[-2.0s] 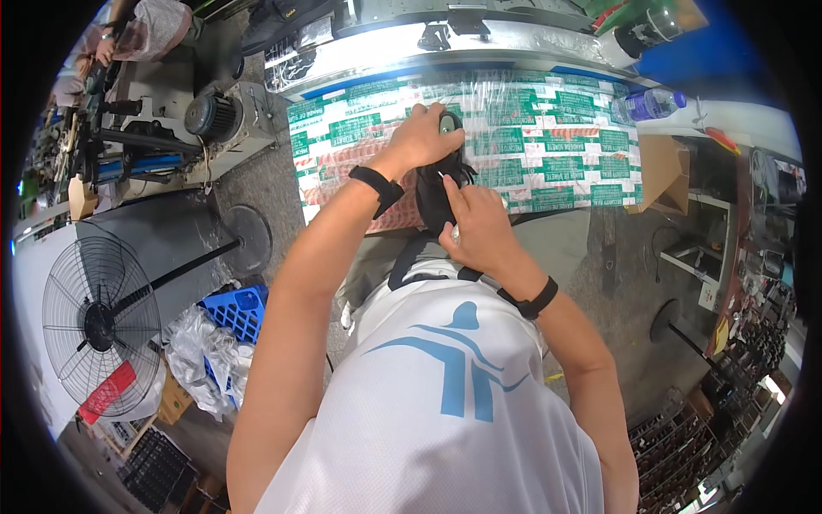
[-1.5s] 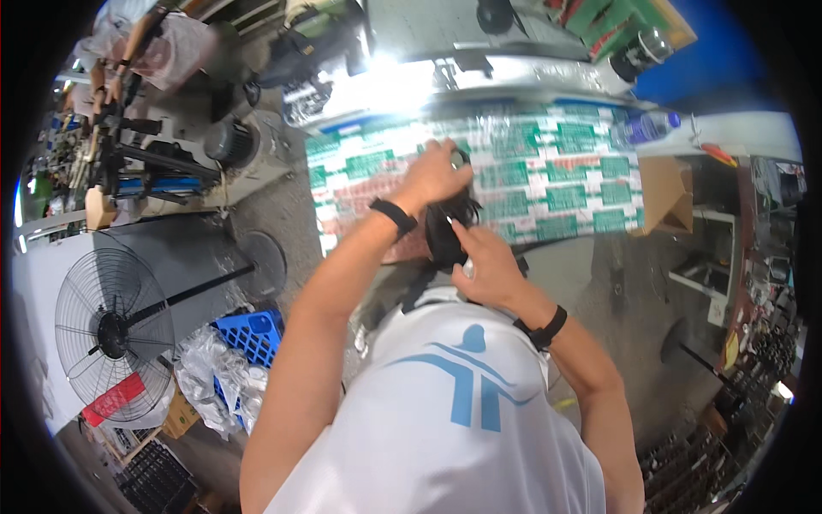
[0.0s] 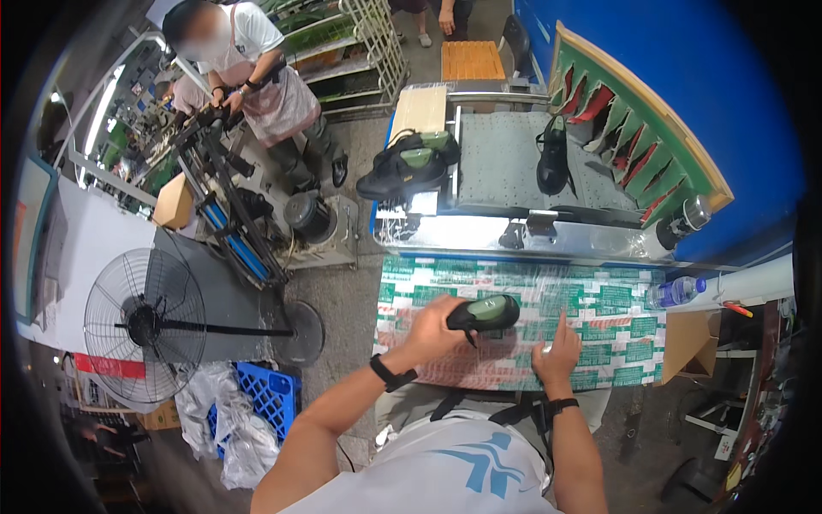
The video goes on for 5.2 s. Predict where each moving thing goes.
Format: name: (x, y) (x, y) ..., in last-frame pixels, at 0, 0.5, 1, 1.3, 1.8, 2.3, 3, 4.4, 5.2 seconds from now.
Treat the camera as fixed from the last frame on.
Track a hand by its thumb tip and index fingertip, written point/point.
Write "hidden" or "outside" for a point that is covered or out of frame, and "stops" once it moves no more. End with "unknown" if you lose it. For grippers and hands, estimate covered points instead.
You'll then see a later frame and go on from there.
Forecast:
black shoe with green last: (483, 314) (432, 102) stops
black shoe with green last: (552, 157) (552, 157) (552, 157) (537, 148) (498, 312) (508, 344) (502, 331) (506, 341) (503, 338)
small white-handled lace hook tool: (550, 342) (547, 350) (546, 358) (542, 352) (546, 346) (550, 369) (504, 370) (523, 404) (503, 378)
left hand: (473, 331)/(469, 300) (406, 112)/(410, 92) (536, 153)/(519, 138) (539, 150)/(525, 150) (503, 312)/(483, 293) (503, 344)/(506, 350) (462, 321)/(459, 320) (519, 309)/(508, 278) (520, 307)/(509, 278)
right hand: (544, 343)/(566, 313) (541, 351)/(561, 321) (540, 358)/(561, 329) (537, 352)/(557, 324) (539, 344)/(563, 314) (537, 373)/(555, 345) (497, 375)/(508, 337) (515, 415)/(528, 375) (496, 385)/(505, 348)

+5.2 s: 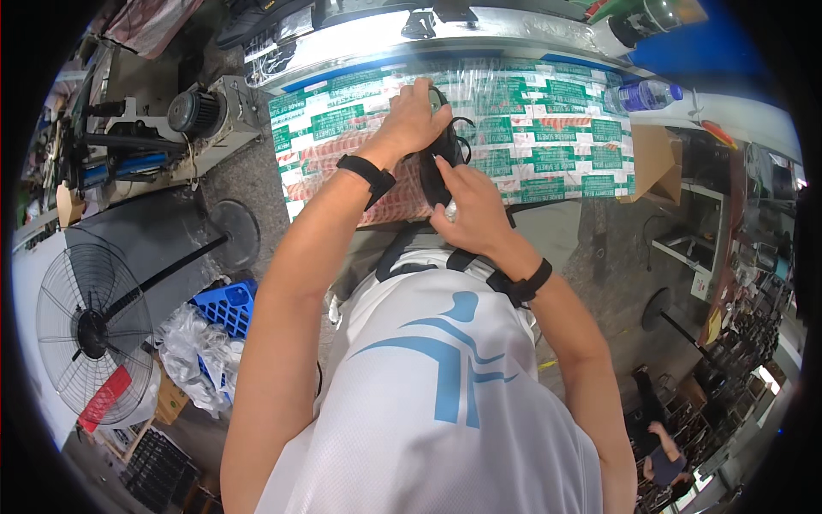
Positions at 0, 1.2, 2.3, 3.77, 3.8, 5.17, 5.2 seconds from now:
black shoe with green last: (437, 152) (439, 157) outside outside stops
black shoe with green last: hidden hidden outside (430, 12) (424, 45) (433, 145) (434, 143)
small white-handled lace hook tool: (448, 198) (460, 214) (490, 147) (480, 144) (480, 145) (455, 173) (451, 175)
left hand: (448, 111)/(426, 82) (445, 114)/(426, 86) outside (419, 17)/(403, 2) (421, 48)/(399, 30) (446, 111)/(434, 81) (447, 110)/(435, 80)
right hand: (443, 208)/(441, 159) (457, 230)/(457, 181) (484, 147)/(503, 108) (475, 147)/(491, 109) (476, 147)/(492, 109) (447, 191)/(450, 146) (441, 191)/(444, 147)

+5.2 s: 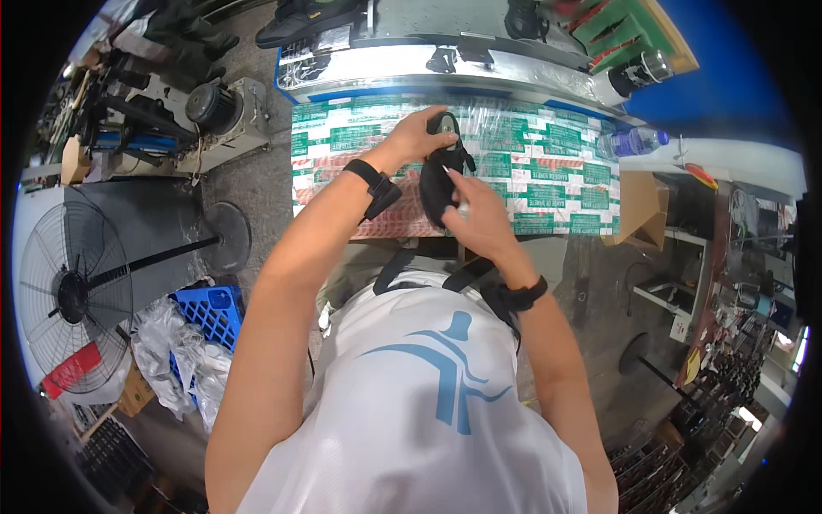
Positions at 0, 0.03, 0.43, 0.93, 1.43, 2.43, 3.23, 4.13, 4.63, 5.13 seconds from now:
black shoe with green last: (442, 171) (443, 170) (441, 173) (440, 177) (440, 176) (440, 181) (455, 173) (317, 30) (331, 25) (305, 45)
black shoe with green last: (523, 18) (523, 18) (523, 18) (523, 18) (523, 18) (523, 18) (523, 18) (523, 18) (523, 18) (451, 12)
small white-handled lace hook tool: (459, 198) (455, 199) (437, 239) (467, 230) (484, 255) (470, 240) (506, 220) (495, 207) (491, 182) (483, 182)
left hand: (457, 142)/(449, 114) (458, 141)/(450, 113) (458, 144)/(452, 117) (460, 146)/(452, 120) (463, 144)/(453, 125) (461, 144)/(453, 122) (471, 184)/(435, 148) (320, 52)/(315, 17) (326, 42)/outside (460, 11)/(445, 9)
right hand: (450, 213)/(457, 173) (444, 213)/(452, 173) (426, 255)/(426, 209) (458, 252)/(452, 209) (476, 264)/(485, 215) (458, 253)/(462, 207) (492, 227)/(510, 199) (489, 208)/(512, 172) (485, 179)/(508, 146) (480, 181)/(500, 148)

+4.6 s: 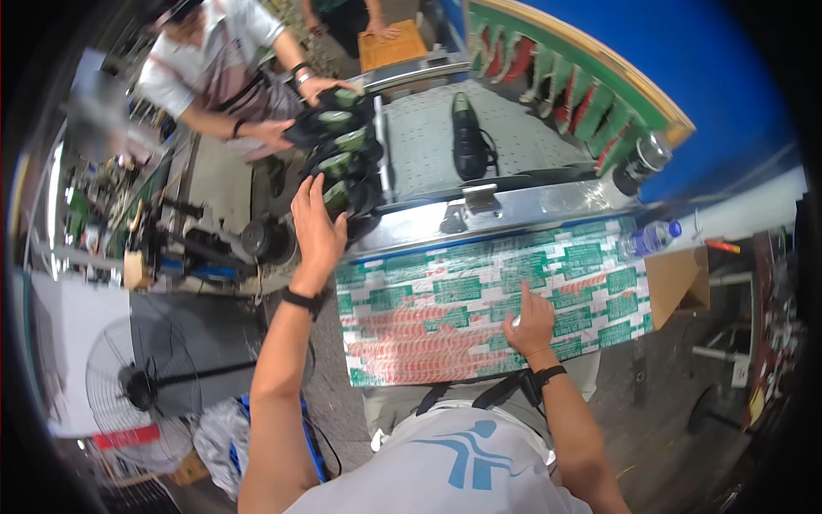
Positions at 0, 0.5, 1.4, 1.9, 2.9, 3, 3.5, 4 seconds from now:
black shoe with green last: (347, 199) (328, 216) stops
black shoe with green last: (469, 139) (460, 143) (457, 329) stops
small white-handled lace hook tool: (518, 317) (509, 321) (538, 313) (485, 370) (426, 385) (449, 390) (482, 381) (467, 370)
left hand: (346, 214)/(328, 176) (465, 141)/(452, 140) (468, 333)/(453, 301) (410, 263)/(402, 252) (468, 307)/(461, 270) (469, 306)/(462, 270) (471, 299)/(461, 272) (475, 300)/(464, 269)
right hand: (513, 314)/(529, 280) (507, 318)/(521, 285) (522, 318)/(543, 288) (479, 376)/(486, 338) (423, 393)/(418, 361) (441, 401)/(433, 370) (479, 389)/(480, 350) (462, 379)/(462, 339)

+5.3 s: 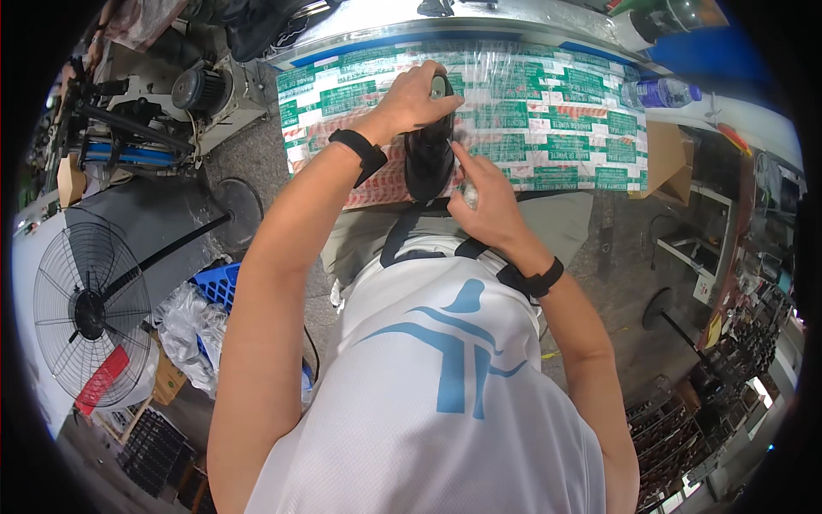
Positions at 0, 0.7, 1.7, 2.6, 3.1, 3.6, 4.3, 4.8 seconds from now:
black shoe with green last: (430, 141) (428, 140) (296, 31) (299, 25) (287, 34) stops
black shoe with green last: hidden hidden outside outside outside outside (453, 111) (452, 139)
small white-handled lace hook tool: (466, 184) (468, 202) (510, 179) (502, 160) (520, 130) (513, 128) (505, 118) (492, 132)
left hand: (457, 100)/(440, 76) (451, 99)/(433, 69) (316, 58)/(289, 25) (308, 60)/(258, 22) outside outside (423, 102)/(402, 80) (414, 136)/(407, 136)
right hand: (458, 195)/(457, 143) (462, 215)/(467, 161) (502, 180)/(523, 140) (493, 160)/(516, 118) (515, 127)/(542, 93) (497, 128)/(522, 91) (495, 120)/(532, 86) (488, 161)/(511, 130)

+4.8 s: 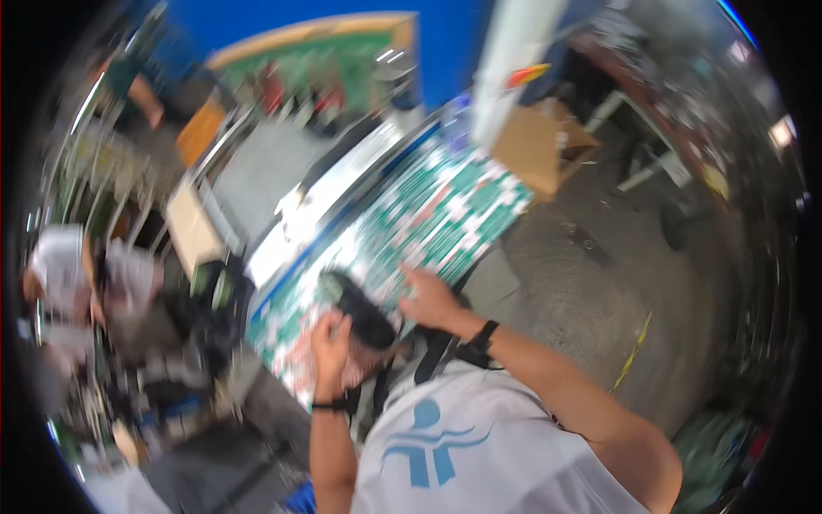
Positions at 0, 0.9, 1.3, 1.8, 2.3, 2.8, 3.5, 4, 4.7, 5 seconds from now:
small white-handled lace hook tool: (390, 279) (380, 320) (380, 344) (428, 341) (388, 331) (391, 338) (397, 333) (393, 329) (411, 329) (422, 299)
left hand: (347, 319)/(344, 322) (352, 278)/(335, 255) (353, 276)/(336, 255) (354, 270)/(334, 256) (355, 271)/(334, 257) (355, 271)/(333, 257) (351, 273)/(333, 260) (345, 272)/(329, 261) (360, 270)/(339, 259) (376, 281)/(337, 273)
right hand: (403, 299)/(403, 265) (377, 337)/(359, 302) (383, 360)/(360, 331) (428, 351)/(400, 314) (388, 341)/(362, 306) (388, 355)/(371, 321) (404, 344)/(376, 309) (396, 341)/(371, 304) (415, 343)/(393, 310) (421, 313)/(404, 279)

